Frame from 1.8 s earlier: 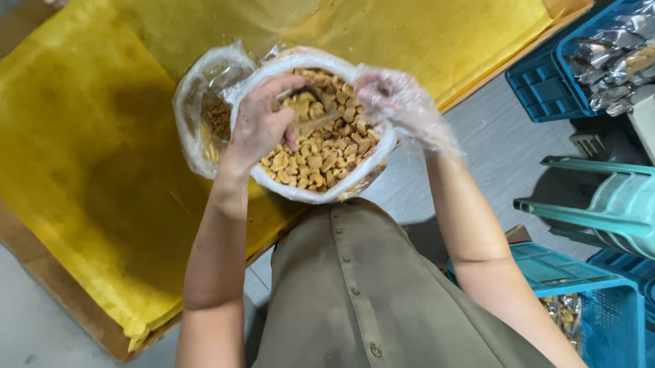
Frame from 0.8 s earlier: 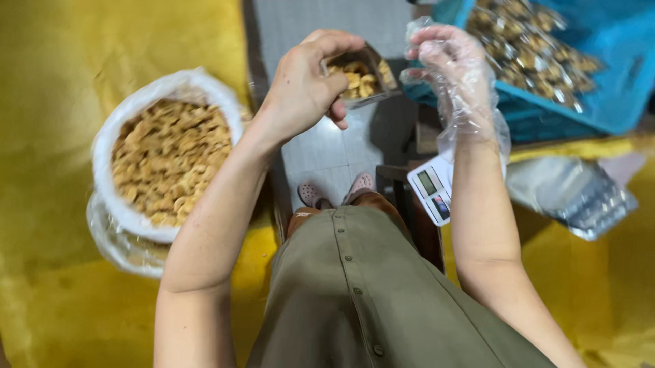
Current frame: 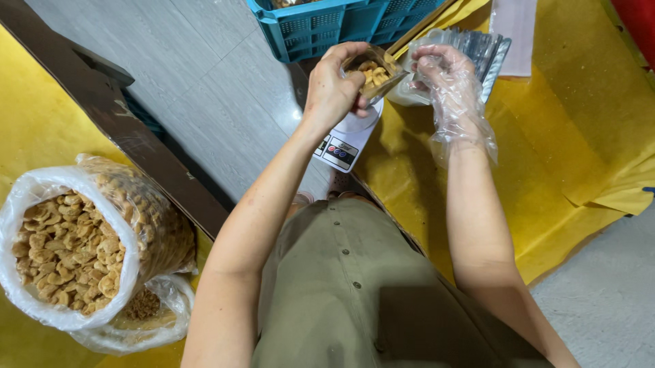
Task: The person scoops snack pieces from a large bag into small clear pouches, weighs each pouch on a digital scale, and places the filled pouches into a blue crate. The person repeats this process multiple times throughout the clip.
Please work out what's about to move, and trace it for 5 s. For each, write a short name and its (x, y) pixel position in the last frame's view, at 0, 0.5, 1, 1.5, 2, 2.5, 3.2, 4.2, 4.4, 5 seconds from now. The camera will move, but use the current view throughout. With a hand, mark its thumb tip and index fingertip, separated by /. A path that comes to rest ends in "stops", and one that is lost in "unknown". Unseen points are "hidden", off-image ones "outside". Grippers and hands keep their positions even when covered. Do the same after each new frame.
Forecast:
clear snack pouch with foil back: (372, 76) (388, 72) (378, 68) (258, 68) (118, 144) outside outside outside outside outside
left hand: (361, 75)/(369, 50) (395, 69)/(376, 6) (364, 86)/(363, 62) (198, 32)/(187, 48) (10, 166)/(28, 157) outside outside outside outside outside
right hand: (420, 61)/(419, 53) (430, 63)/(429, 54) (415, 79)/(415, 70) (339, 87)/(325, 94) (210, 138)/(195, 135) (42, 206)/(49, 203) (82, 204)/(85, 203) outside outside outside

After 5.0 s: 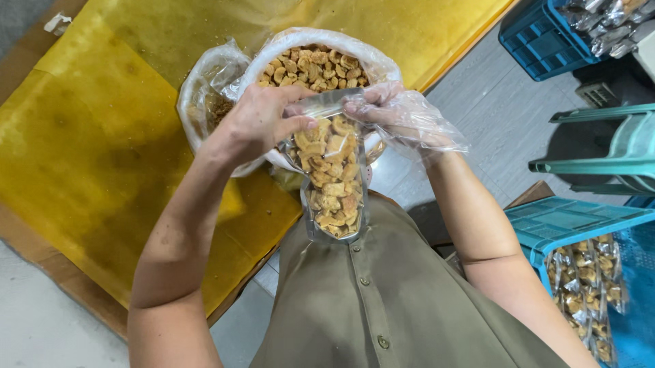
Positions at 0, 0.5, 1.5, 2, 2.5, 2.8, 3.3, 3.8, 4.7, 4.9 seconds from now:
clear snack pouch with foil back: (331, 164) (327, 179) (483, 211) outside outside (649, 303) (649, 307) hidden hidden hidden
left hand: (313, 118)/(309, 101) (307, 123)/(297, 125) (508, 182)/(483, 177) outside unknown
right hand: (345, 112)/(345, 114) (334, 120)/(331, 125) (608, 241)/(567, 219) outside outside outside outside outside outside outside

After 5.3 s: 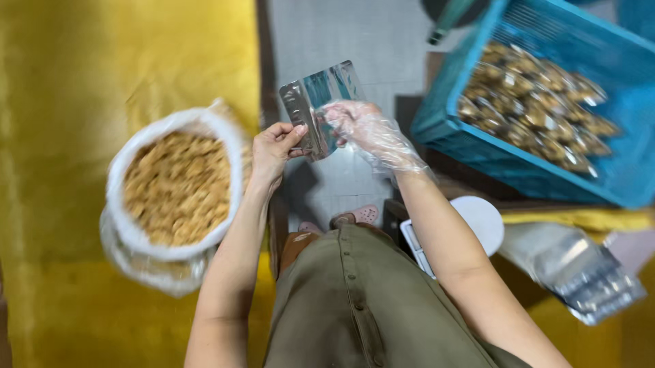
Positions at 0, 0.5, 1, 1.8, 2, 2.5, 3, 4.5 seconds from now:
clear snack pouch with foil back: (323, 104) (162, 158) (149, 171) (130, 170) (103, 168) (61, 177) (88, 176) (87, 156)
left hand: (302, 126)/(303, 129) (177, 185)/(177, 189) (172, 182)/(172, 186) (156, 184)/(142, 169) (127, 195)/(90, 178) (91, 234)/(83, 229) (55, 239)/(62, 218) (90, 187)/(91, 176)
right hand: (332, 116)/(325, 115) (134, 194)/(152, 193) (148, 176)/(154, 185) (155, 170)/(155, 164) (129, 177)/(127, 170) (71, 185)/(64, 174) (89, 140)/(106, 122) (67, 148)/(56, 149)

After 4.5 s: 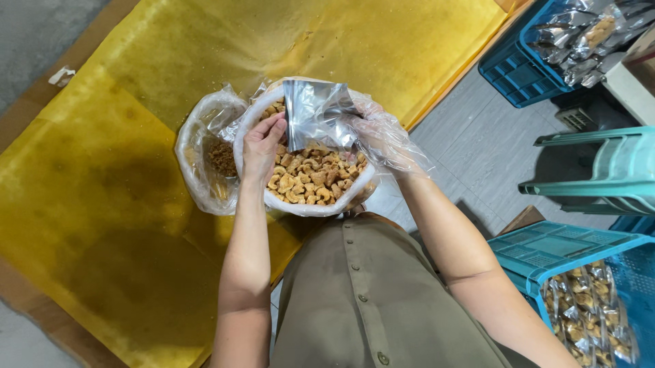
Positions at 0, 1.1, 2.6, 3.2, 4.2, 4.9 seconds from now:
clear snack pouch with foil back: (320, 116) (329, 118) (267, 122) (258, 124) (258, 139) (328, 115)
handful of snack pieces: hidden hidden hidden hidden (317, 163) (357, 78)
left hand: (281, 123)/(284, 112) (263, 121)/(272, 128) (242, 133)/(256, 96) (228, 137)/(240, 100) (230, 150)/(245, 112) (332, 136)/(321, 110)
right hand: (341, 119)/(329, 108) (378, 107)/(373, 109) (291, 203)/(273, 182) (306, 185)/(293, 157) (320, 169)/(312, 156) (366, 72)/(362, 46)

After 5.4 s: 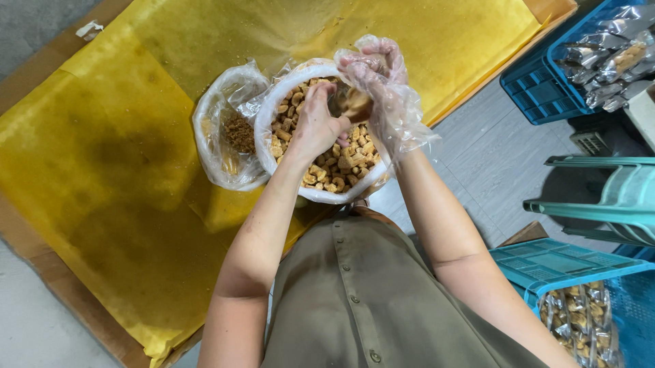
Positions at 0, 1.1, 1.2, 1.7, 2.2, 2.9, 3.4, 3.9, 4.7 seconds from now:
clear snack pouch with foil back: (350, 102) (267, 146) (271, 135) (279, 142) (276, 137) (282, 115) (344, 110) (345, 108) (291, 138)
large plastic bag of snack pieces: (325, 133) (326, 138) (329, 129) (305, 141) stops
handful of snack pieces: hidden hidden hidden hidden hidden (343, 130) (366, 70) (344, 106) hidden
left hand: (343, 123)/(333, 88) (252, 162)/(260, 128) (256, 161)/(264, 126) (265, 161)/(273, 127) (262, 158)/(268, 120) (271, 132)/(274, 89) (342, 130)/(334, 93) (341, 125)/(335, 90) (276, 152)/(283, 116)
right hand: (359, 70)/(372, 53) (397, 97)/(402, 94) (395, 96)/(404, 87) (328, 131)/(357, 91) (334, 159)/(331, 116) (352, 141)/(339, 122) (397, 50)/(369, 41) (356, 56)/(365, 41) (350, 119)/(347, 119)

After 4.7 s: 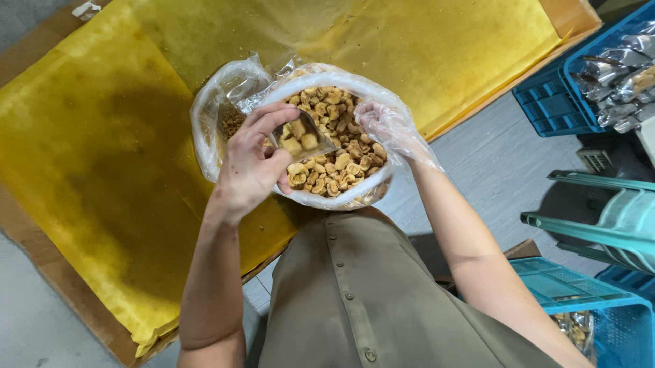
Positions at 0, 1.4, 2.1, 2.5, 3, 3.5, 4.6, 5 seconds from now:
clear snack pouch with foil back: (301, 135) (295, 127) (329, 134) (306, 123) (308, 127) (422, 155) outside outside
left hand: (285, 149)/(295, 111) (283, 150)/(292, 107) (307, 129)/(320, 99) (287, 131)/(300, 98) (280, 130)/(300, 100) (397, 149)/(426, 131) outside outside
right hand: (360, 118)/(357, 117) (343, 126)/(335, 112) (330, 98)/(322, 70) (372, 79)/(367, 67) (372, 99)/(370, 90) (478, 170)/(478, 162) outside outside

